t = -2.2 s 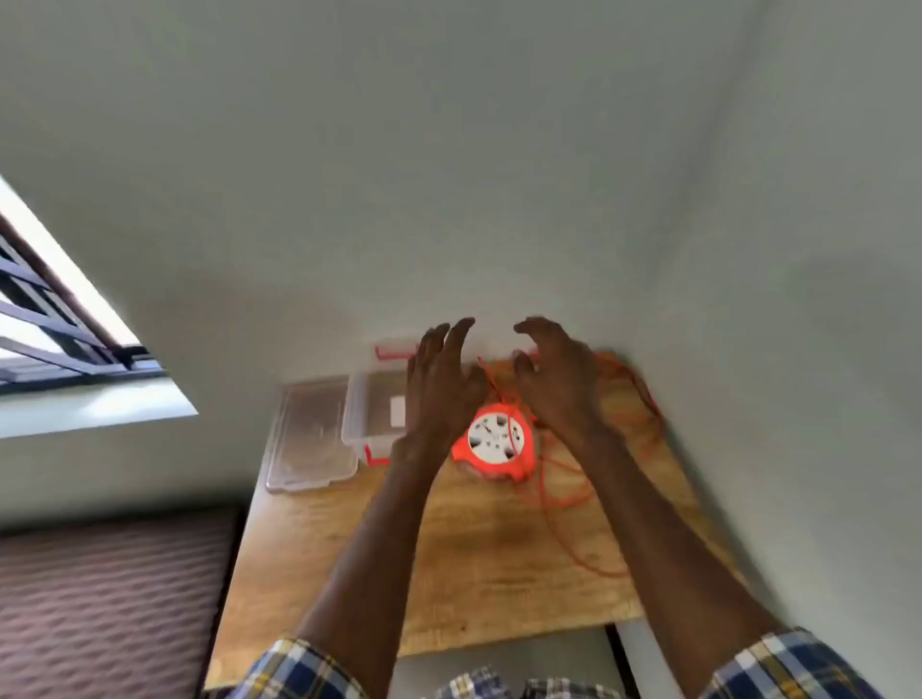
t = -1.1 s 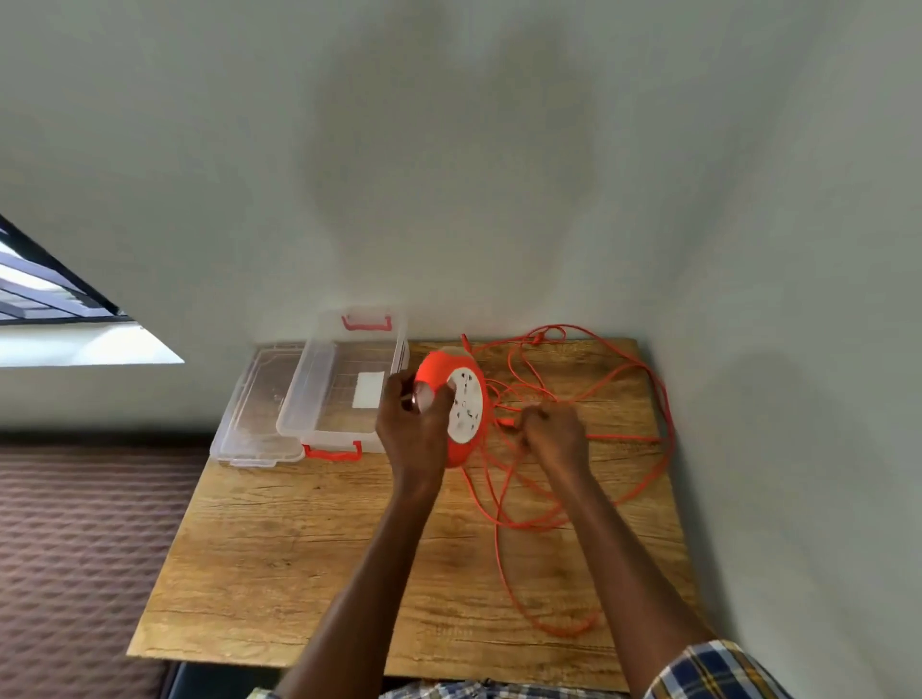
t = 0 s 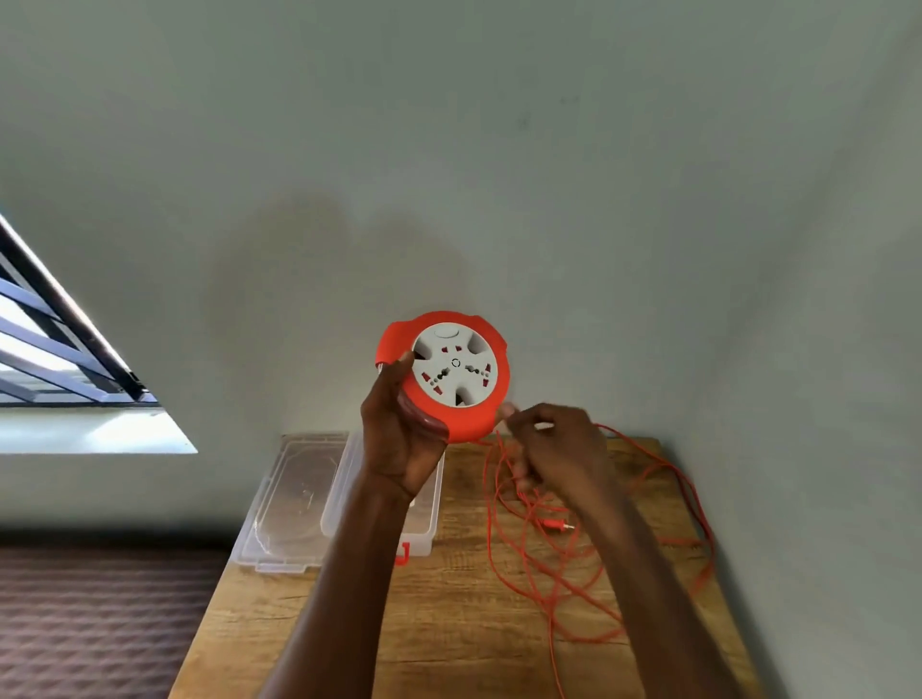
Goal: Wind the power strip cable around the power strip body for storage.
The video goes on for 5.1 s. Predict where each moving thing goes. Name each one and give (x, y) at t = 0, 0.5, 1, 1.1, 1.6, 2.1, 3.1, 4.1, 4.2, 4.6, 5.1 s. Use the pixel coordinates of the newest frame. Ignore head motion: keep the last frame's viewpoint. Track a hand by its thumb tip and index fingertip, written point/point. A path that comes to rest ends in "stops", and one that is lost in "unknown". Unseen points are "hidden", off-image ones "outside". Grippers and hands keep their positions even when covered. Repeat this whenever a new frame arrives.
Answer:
orange and white round power strip reel with cable: (448, 373) (458, 394) (468, 409) (472, 410) (467, 413) (471, 419) (466, 418) (457, 430) (456, 432) (462, 426) (464, 427)
left hand: (425, 353)/(452, 339) (412, 357)/(480, 363) (427, 360)/(480, 367) (438, 363)/(488, 370) (423, 359)/(485, 374) (429, 366)/(485, 381) (422, 360)/(479, 376) (419, 369)/(474, 389) stops
right hand: (504, 402)/(509, 422) (488, 417)/(489, 364) (474, 429)/(467, 372) (461, 417)/(488, 364) (483, 440)/(465, 394) (464, 402)/(497, 384) (496, 436)/(468, 403) (492, 455)/(458, 437) (492, 452)/(458, 431) (460, 444)/(468, 389) (501, 444)/(464, 414)

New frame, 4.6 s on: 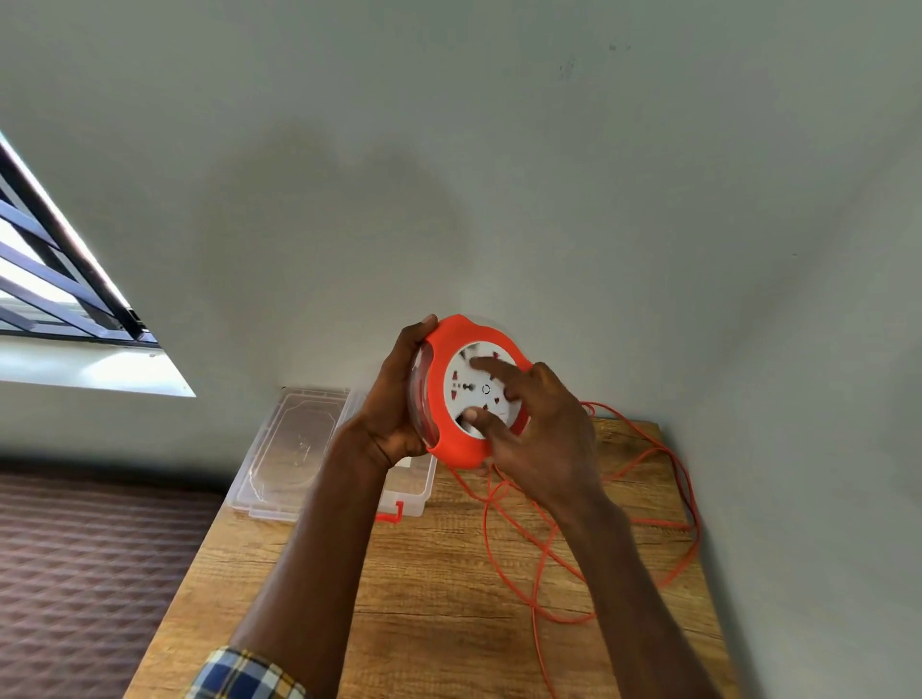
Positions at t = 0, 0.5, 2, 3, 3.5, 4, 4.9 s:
left hand: (437, 325)/(490, 348) (431, 328)/(488, 352) (450, 330)/(499, 358) (446, 331)/(500, 357) (446, 331)/(494, 361) (451, 333)/(506, 361) (451, 331)/(504, 363)
right hand: (466, 409)/(480, 354) (507, 414)/(473, 379) (467, 388)/(506, 354) (470, 396)/(504, 353) (505, 425)/(459, 398) (481, 390)/(512, 357) (475, 391)/(510, 357)

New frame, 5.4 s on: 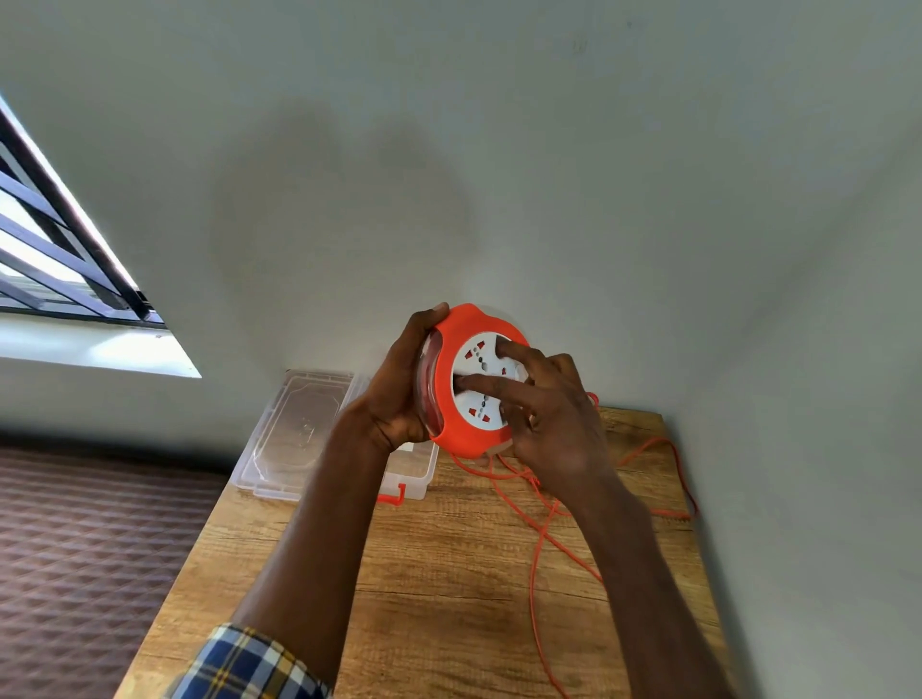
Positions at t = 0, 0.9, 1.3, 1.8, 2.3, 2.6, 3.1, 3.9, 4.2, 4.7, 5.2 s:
left hand: (439, 313)/(493, 343) (443, 307)/(499, 335) (448, 311)/(499, 339) (448, 307)/(500, 335) (454, 315)/(500, 346) (465, 317)/(509, 351) (448, 316)/(499, 349) stops
right hand: (505, 406)/(466, 369) (509, 403)/(479, 364) (494, 406)/(478, 356) (511, 396)/(487, 357) (509, 412)/(470, 379) (477, 387)/(515, 342) (502, 417)/(468, 386) (500, 384)/(494, 348) (504, 420)/(463, 388) (475, 387)/(504, 336) (509, 406)/(478, 375)

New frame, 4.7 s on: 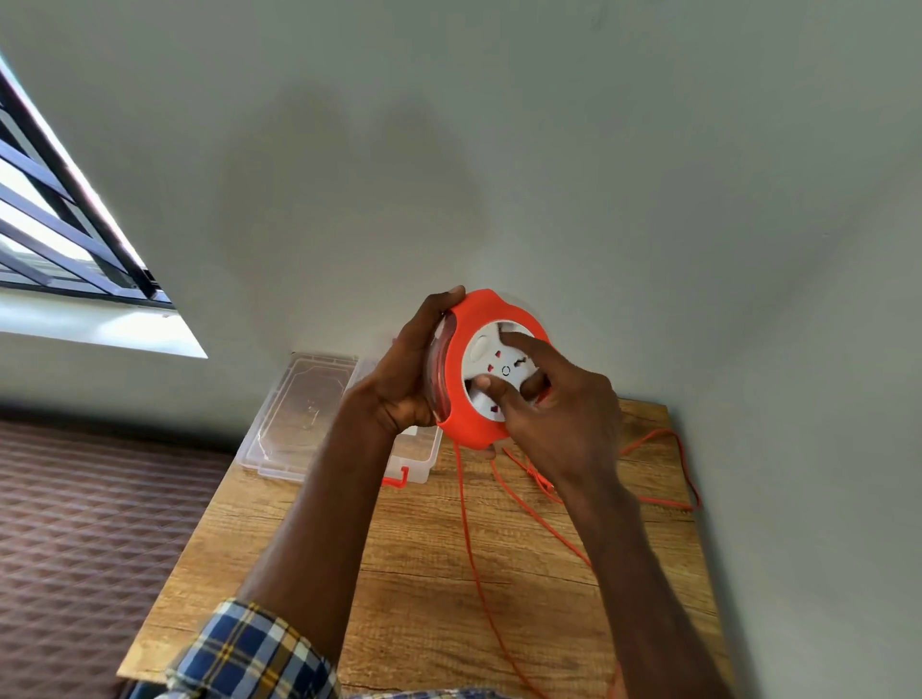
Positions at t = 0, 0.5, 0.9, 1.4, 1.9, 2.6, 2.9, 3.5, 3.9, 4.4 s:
right hand: (481, 371)/(512, 320) (515, 392)/(484, 359) (506, 399)/(480, 355) (505, 363)/(515, 328) (506, 399)/(474, 355) (492, 356)/(531, 342) (523, 381)/(503, 343) (484, 367)/(527, 327) (515, 379)/(511, 333) (481, 381)/(513, 320)

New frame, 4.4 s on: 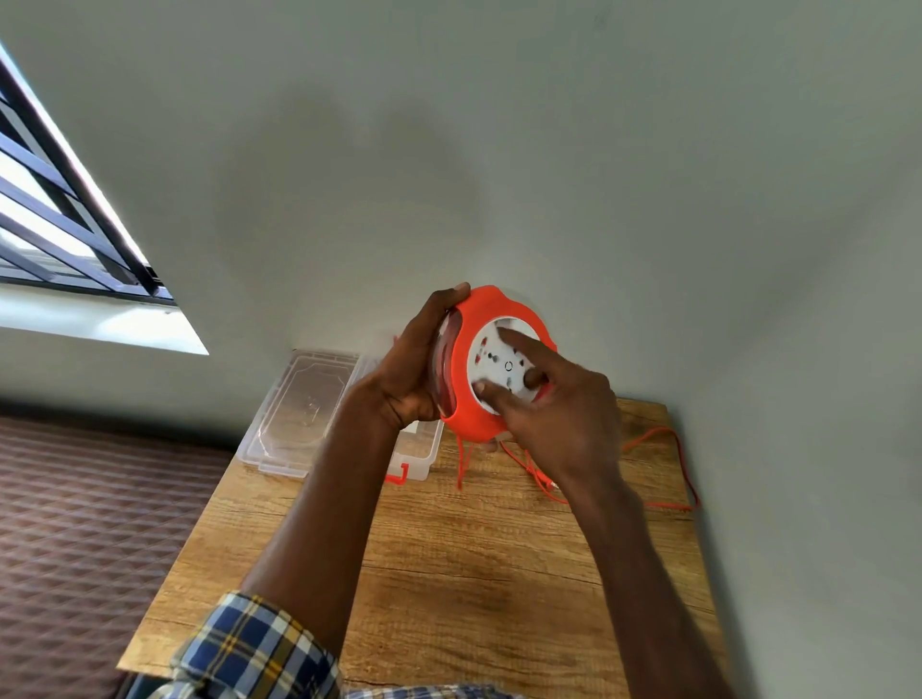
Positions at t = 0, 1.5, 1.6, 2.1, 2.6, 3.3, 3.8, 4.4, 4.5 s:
right hand: (481, 378)/(513, 318) (483, 365)/(528, 333) (490, 357)/(534, 339) (520, 392)/(489, 350) (483, 376)/(520, 320) (521, 391)/(502, 346) (488, 370)/(526, 330) (507, 393)/(493, 344) (505, 398)/(491, 342)

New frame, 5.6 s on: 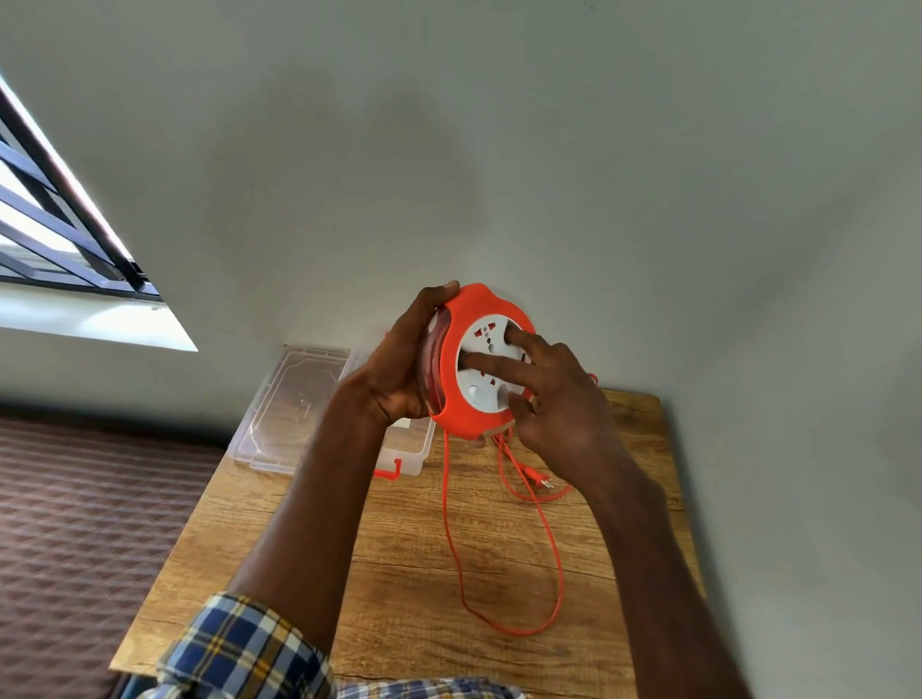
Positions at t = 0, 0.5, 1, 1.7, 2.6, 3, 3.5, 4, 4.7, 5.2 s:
left hand: (451, 294)/(502, 329) (468, 296)/(515, 332) (444, 288)/(498, 323) (465, 293)/(517, 333) (459, 292)/(508, 332) (467, 291)/(513, 333) (463, 289)/(511, 328) (468, 292)/(518, 336) (478, 288)/(517, 333) (457, 282)/(507, 322)
right hand: (507, 396)/(472, 348) (473, 369)/(514, 319) (508, 391)/(471, 353) (510, 395)/(479, 359) (509, 401)/(472, 355) (495, 392)/(488, 337) (505, 372)/(504, 334) (510, 400)/(481, 363) (474, 357)/(524, 325) (507, 388)/(481, 340)

